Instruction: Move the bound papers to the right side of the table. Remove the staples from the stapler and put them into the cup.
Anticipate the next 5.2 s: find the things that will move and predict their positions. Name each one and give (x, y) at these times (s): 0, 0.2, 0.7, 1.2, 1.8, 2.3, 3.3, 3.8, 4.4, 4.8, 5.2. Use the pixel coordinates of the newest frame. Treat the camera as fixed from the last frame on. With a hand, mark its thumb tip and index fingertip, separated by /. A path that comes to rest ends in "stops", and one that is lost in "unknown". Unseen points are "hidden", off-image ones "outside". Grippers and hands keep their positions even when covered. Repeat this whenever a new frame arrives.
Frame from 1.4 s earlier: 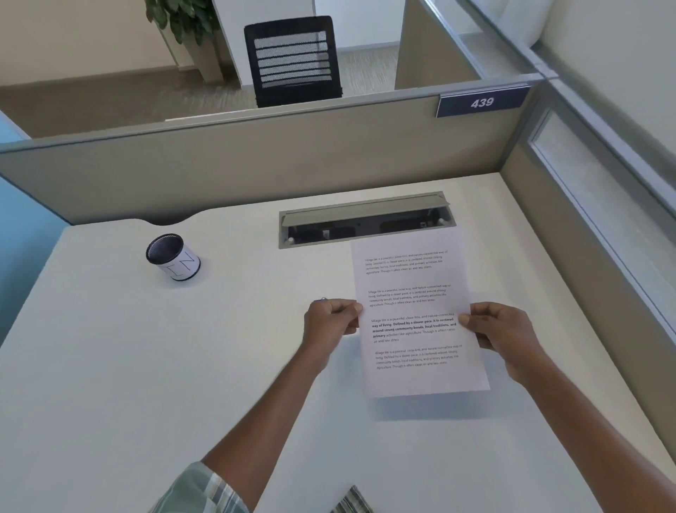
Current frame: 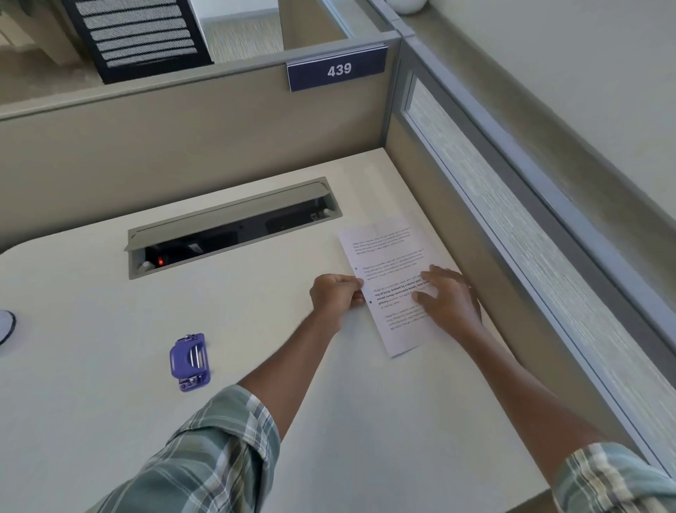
purple hole-punch-style stapler: (190, 362) (190, 362) (190, 362) (196, 364) (187, 363) (190, 364) (18, 422) outside stops
left hand: (359, 286)/(358, 287) (359, 285)/(358, 287) (315, 311)/(320, 309) (177, 334)/(182, 344) (171, 365)/(173, 364) (175, 366)/(175, 365) outside outside outside (59, 409)/(66, 397) (170, 392)/(178, 389)
right hand: (417, 296)/(426, 276) (415, 297)/(424, 277) (397, 299)/(406, 275) (260, 342)/(262, 317) (211, 360)/(199, 366) (214, 360)/(198, 364) (46, 413)/(32, 416) outside (1, 441)/outside (94, 396)/(87, 396) (200, 334)/(192, 334)

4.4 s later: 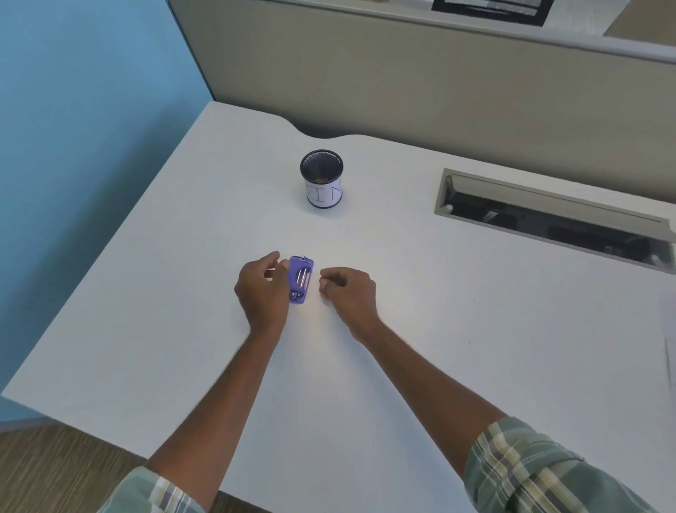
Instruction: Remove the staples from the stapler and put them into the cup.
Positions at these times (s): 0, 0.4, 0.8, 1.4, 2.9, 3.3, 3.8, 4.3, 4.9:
left hand: (283, 265)/(283, 258) (387, 294)/(390, 286) (457, 336)/(458, 337) (466, 332)/(468, 329) (458, 337)/(463, 335) (459, 337)/(463, 336) (458, 337)/(464, 338) (434, 316)/(436, 310) (389, 275)/(375, 241)
right hand: (332, 286)/(326, 280) (406, 299)/(400, 295) (501, 305)/(488, 298) (509, 329)/(484, 307) (492, 346)/(489, 353) (492, 340)/(496, 351) (491, 337)/(495, 345) (484, 327)/(489, 333) (361, 214)/(362, 218)

